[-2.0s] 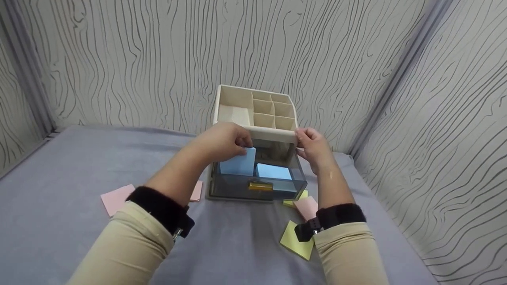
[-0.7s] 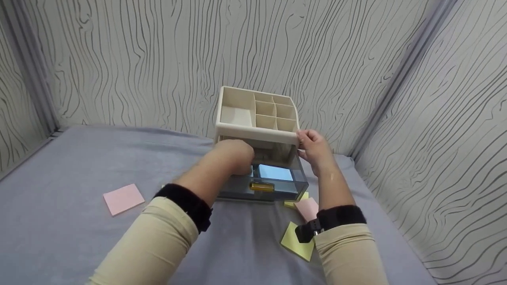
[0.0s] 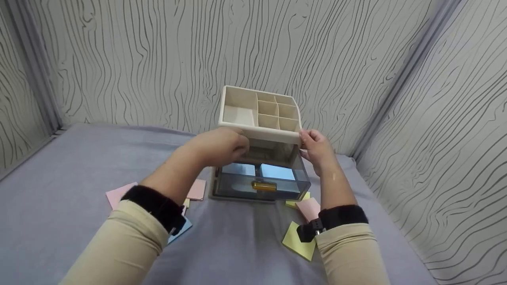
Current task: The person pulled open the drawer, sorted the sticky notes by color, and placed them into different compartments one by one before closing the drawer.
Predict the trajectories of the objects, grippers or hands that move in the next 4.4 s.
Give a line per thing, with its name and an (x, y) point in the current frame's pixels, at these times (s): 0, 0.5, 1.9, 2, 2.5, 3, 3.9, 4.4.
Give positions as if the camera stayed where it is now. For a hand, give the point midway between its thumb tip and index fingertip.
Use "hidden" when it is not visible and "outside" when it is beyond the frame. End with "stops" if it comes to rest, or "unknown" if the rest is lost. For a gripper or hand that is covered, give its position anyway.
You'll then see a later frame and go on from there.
blue sticky note pad: (179, 229) (179, 229) (179, 229) (179, 229) (171, 230) (179, 209) (197, 148) (243, 133)
pink sticky note pad: hidden (168, 220) (168, 220) (168, 220) (168, 220) (154, 221) (144, 220) (144, 220)
left hand: (247, 159) (219, 160) (188, 235) (188, 234) (189, 227) (193, 201) (204, 139) (242, 128)

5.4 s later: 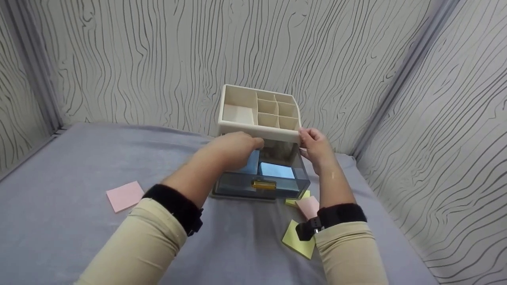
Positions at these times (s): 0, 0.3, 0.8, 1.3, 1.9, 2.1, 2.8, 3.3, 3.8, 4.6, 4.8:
blue sticky note pad: (248, 163) (248, 165) (246, 168) (227, 160) (227, 160) (227, 160) (227, 160) (227, 160) hidden hidden hidden
translucent drawer with gold handle: (261, 176) (261, 176) (261, 176) (261, 176) (261, 176) (261, 176) (262, 175) (260, 168) (259, 158) (259, 151) (258, 149)
left hand: (259, 159) (256, 165) (253, 168) (255, 168) (282, 194) (275, 196) (268, 188) (264, 181) (267, 166) (265, 159) (265, 157)

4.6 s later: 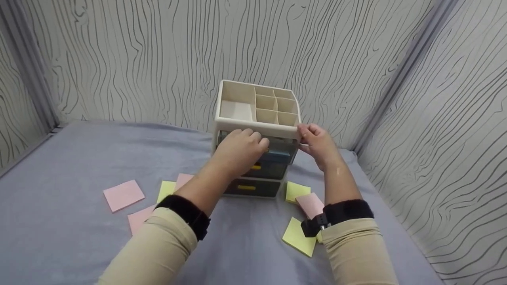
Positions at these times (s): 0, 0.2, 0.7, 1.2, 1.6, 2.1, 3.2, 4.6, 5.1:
translucent drawer with gold handle: (255, 169) (255, 169) (255, 169) (255, 169) (255, 169) (251, 168) (251, 177) (253, 197) (253, 198)
left hand: (265, 156) (264, 155) (265, 151) (263, 150) (264, 168) (259, 171) (263, 183) (263, 210) (259, 212)

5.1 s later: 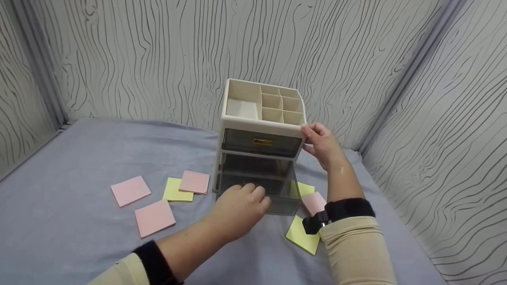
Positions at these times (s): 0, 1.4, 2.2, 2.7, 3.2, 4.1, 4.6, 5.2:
pink sticky note pad: (154, 218) (154, 218) (157, 215) (158, 214) (177, 192) (237, 154) (245, 180) (246, 185)
left hand: (264, 209) (161, 228) unknown

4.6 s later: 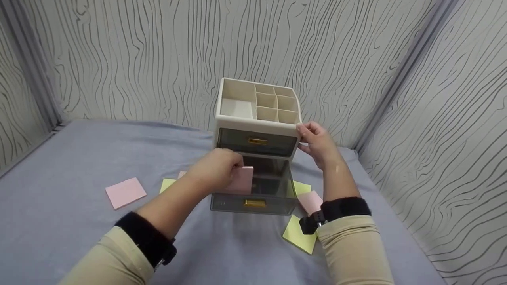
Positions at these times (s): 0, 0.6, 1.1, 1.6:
left hand: (243, 176) (246, 187) (246, 185) (245, 189)

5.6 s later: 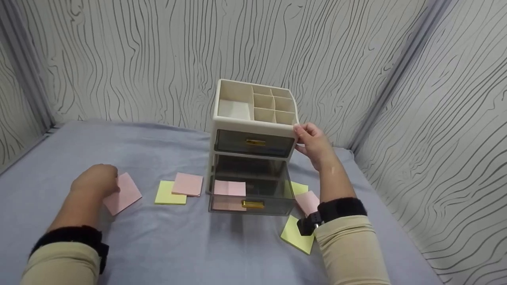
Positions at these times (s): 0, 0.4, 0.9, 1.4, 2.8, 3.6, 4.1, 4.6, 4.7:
pink sticky note pad: (123, 194) (122, 193) (149, 181) (187, 170) (234, 186) (236, 188) (235, 191) stops
left hand: (124, 193) (127, 186) (155, 178) (191, 167) (244, 184) (242, 184) (241, 190) stops

